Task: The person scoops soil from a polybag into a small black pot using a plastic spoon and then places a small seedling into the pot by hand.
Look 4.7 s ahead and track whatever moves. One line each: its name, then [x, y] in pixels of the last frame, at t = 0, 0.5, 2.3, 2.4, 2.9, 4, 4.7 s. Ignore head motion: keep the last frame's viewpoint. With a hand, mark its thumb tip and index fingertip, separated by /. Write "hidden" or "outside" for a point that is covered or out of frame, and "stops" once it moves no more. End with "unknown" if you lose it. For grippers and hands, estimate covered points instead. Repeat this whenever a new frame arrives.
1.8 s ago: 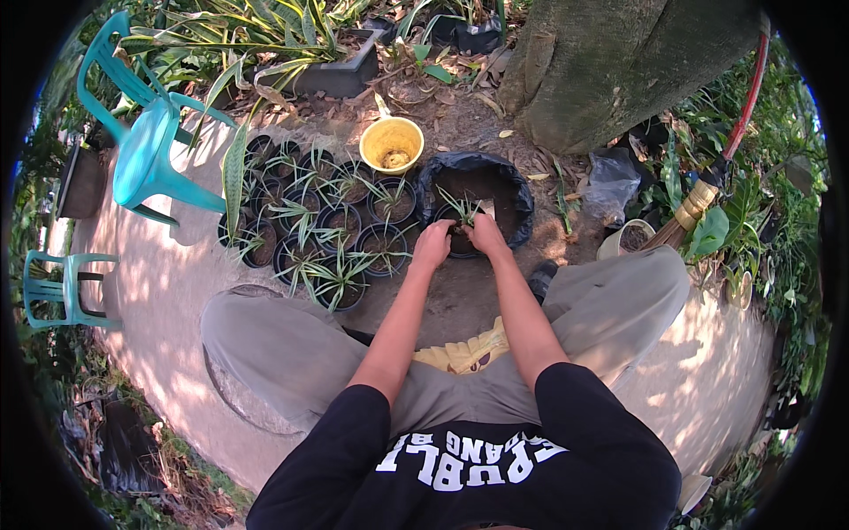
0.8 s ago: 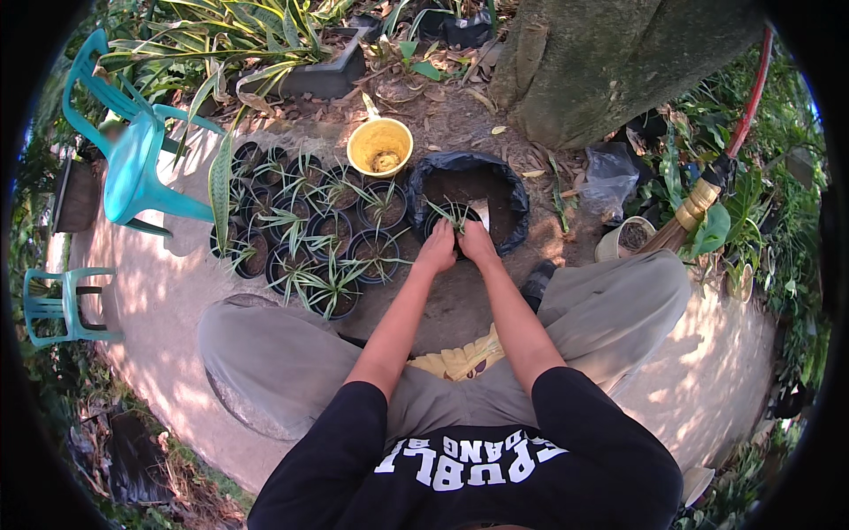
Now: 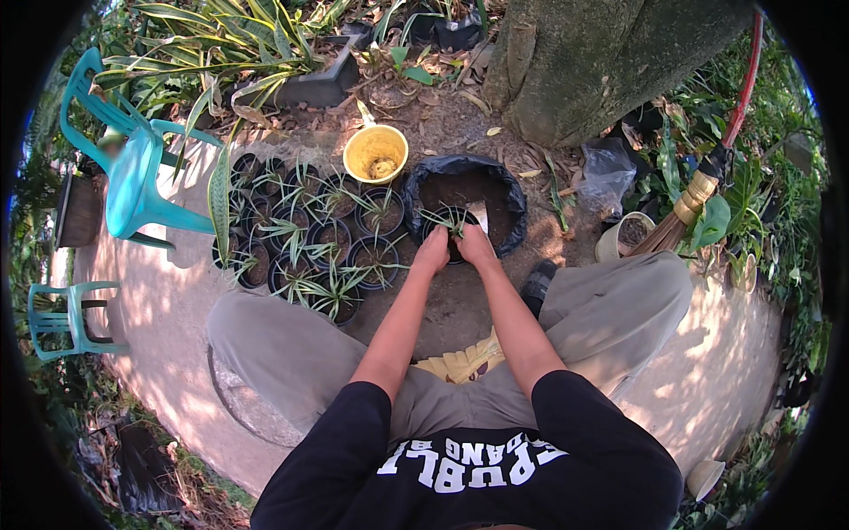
left hand: [444, 250]/[445, 228] [456, 259]/[452, 247] [448, 236]/[446, 232] stops
right hand: [458, 237]/[457, 231] [456, 235]/[459, 230] [460, 242]/[463, 237] [466, 240]/[464, 233] [460, 248]/[462, 233] [453, 259]/[459, 249] [453, 256]/[458, 238]

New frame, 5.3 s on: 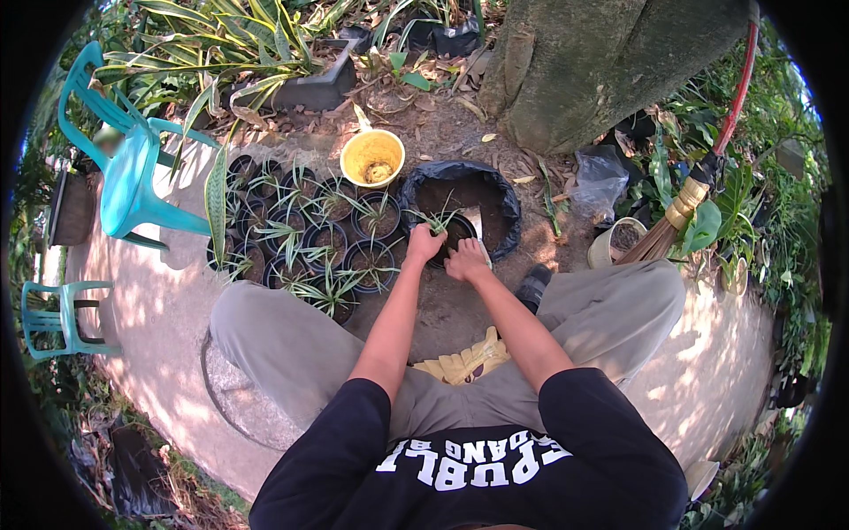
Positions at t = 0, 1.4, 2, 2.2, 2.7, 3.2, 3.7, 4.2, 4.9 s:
left hand: [446, 233]/[439, 230] [444, 233]/[439, 230] [442, 232]/[437, 228] [444, 233]/[438, 229] [425, 224]/[423, 215] [424, 254]/[418, 241] [456, 268]/[440, 234] [459, 280]/[441, 238] [456, 276]/[442, 231]
right hand: [445, 261]/[452, 249] [449, 262]/[445, 251] [449, 258]/[456, 248] [449, 258]/[456, 241] [440, 244]/[448, 238] [444, 237]/[450, 232] stops

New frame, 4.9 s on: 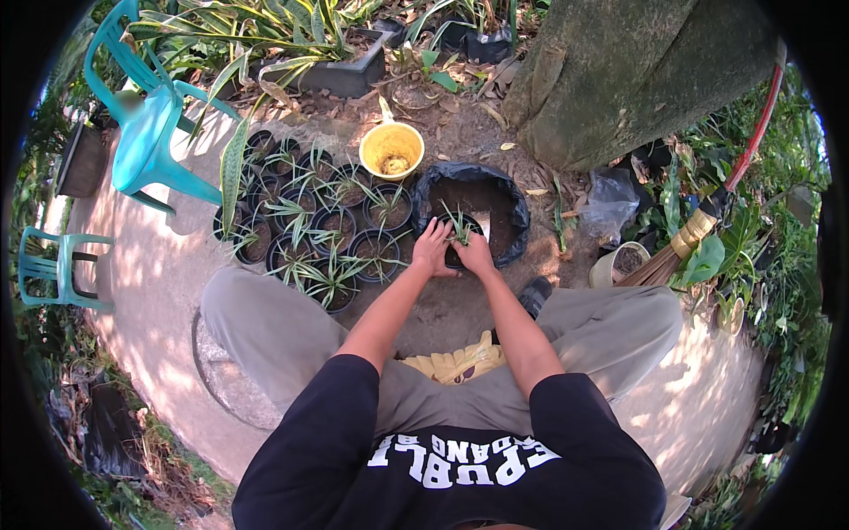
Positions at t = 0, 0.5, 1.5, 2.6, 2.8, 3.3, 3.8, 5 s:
small green spiky seedling: [460, 231] [455, 233] [453, 228] [444, 228] stops
left hand: [458, 277]/[450, 231] [453, 282]/[451, 237] [459, 245]/[452, 234] [450, 235]/[442, 234] stops
right hand: [454, 241]/[457, 234] [452, 245]/[457, 240] [453, 235]/[454, 231] [459, 250]/[459, 241] [457, 251]/[459, 244] [450, 260]/[456, 242] [444, 257]/[456, 246] [436, 258]/[442, 256]

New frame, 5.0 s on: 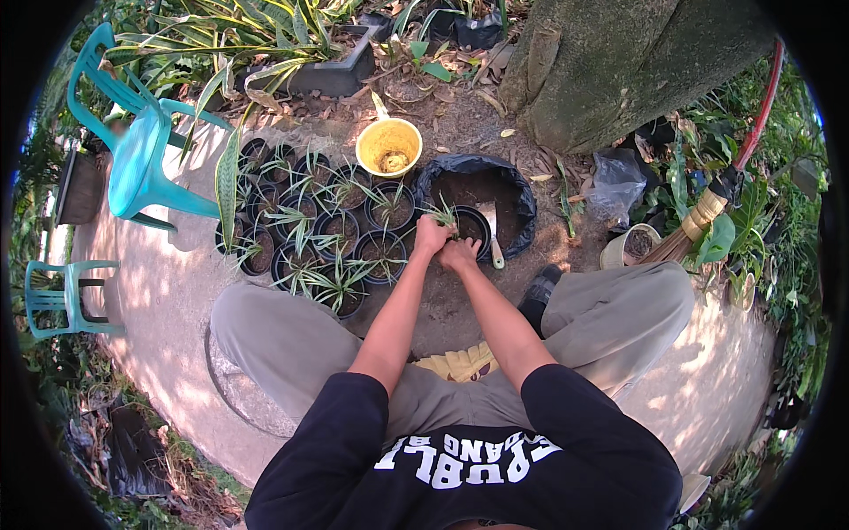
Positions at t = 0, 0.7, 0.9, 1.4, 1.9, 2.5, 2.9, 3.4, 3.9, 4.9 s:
small green spiky seedling: [446, 217] [445, 213] [447, 215] [443, 218] [448, 216] [447, 220] [462, 214] [461, 219] stops
left hand: [452, 225]/[451, 224] [450, 221]/[450, 215] [451, 222]/[451, 217] [450, 224]/[450, 219] [453, 207]/[435, 193] [441, 253]/[447, 255] [446, 254]/[442, 233] [465, 274]/[447, 241] [465, 278]/[452, 241] [452, 274]/[456, 236]
right hand: [443, 253]/[449, 250] [460, 258]/[451, 244] [462, 259]/[453, 243] [461, 259]/[456, 248] [465, 254]/[459, 241] [445, 241]/[460, 222] [453, 226]/[461, 221] [455, 232]/[459, 223] [456, 232]/[462, 227] [458, 235]/[464, 228]

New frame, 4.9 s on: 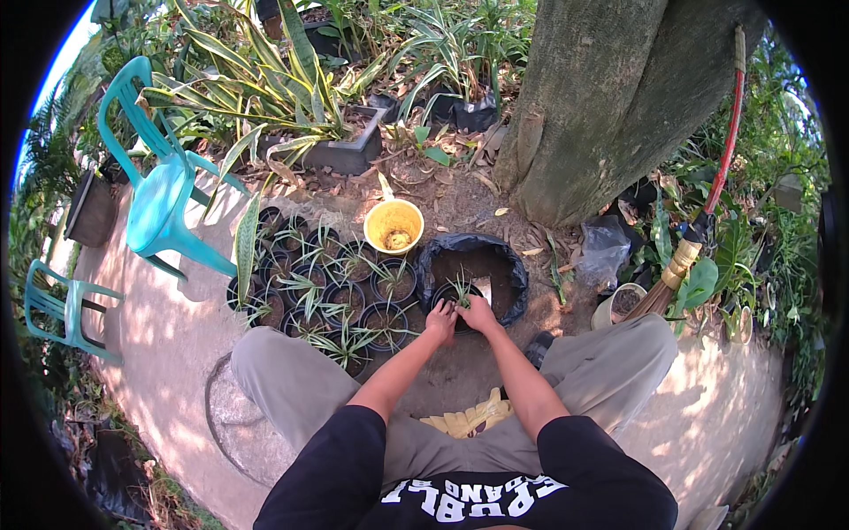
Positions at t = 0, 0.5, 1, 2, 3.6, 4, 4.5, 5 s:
small green spiky seedling: [462, 295] [459, 292] [463, 292] [464, 294] [456, 296] [457, 282] [444, 284] [452, 293]
small black plastic pot: [456, 307] [456, 307] [456, 307] [461, 306] [458, 302] [459, 290] [449, 287] [457, 297]
left hand: [452, 345]/[455, 310] [461, 338]/[453, 303] [466, 311]/[457, 294] [467, 307]/[465, 296] [413, 273]/[411, 267] [443, 303]/[432, 287] [444, 301]/[421, 284] [449, 311]/[438, 309]
right hand: [457, 308]/[463, 302] [458, 303]/[462, 296] [459, 299]/[462, 294] [484, 307]/[487, 294] [483, 307]/[482, 294] [483, 288]/[483, 278] [481, 290]/[482, 277] [480, 299]/[482, 287]

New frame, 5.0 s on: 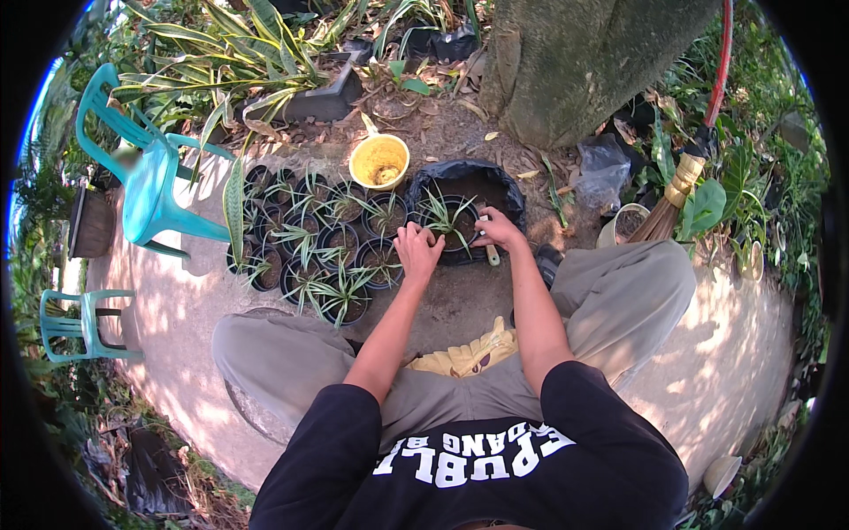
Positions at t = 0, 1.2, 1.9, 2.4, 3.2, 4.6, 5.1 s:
small green spiky seedling: [446, 223] [456, 235] [438, 235] [443, 237] [446, 239] [433, 234] [429, 232]
small trowel with pale green handle: [491, 249] [491, 249] [482, 226] [472, 209] [456, 201] [487, 227] [495, 209]
left hand: [443, 241]/[431, 240] [458, 239]/[453, 230] [447, 232]/[439, 233] [451, 235]/[442, 239] [452, 246]/[445, 241] [437, 235]/[433, 234] [439, 236]/[433, 234]
right hand: [475, 226]/[477, 213] [474, 235]/[475, 232] [486, 247]/[495, 237] [484, 226]/[487, 215] [467, 214]/[466, 205] [508, 231]/[498, 220] [517, 222]/[509, 209]

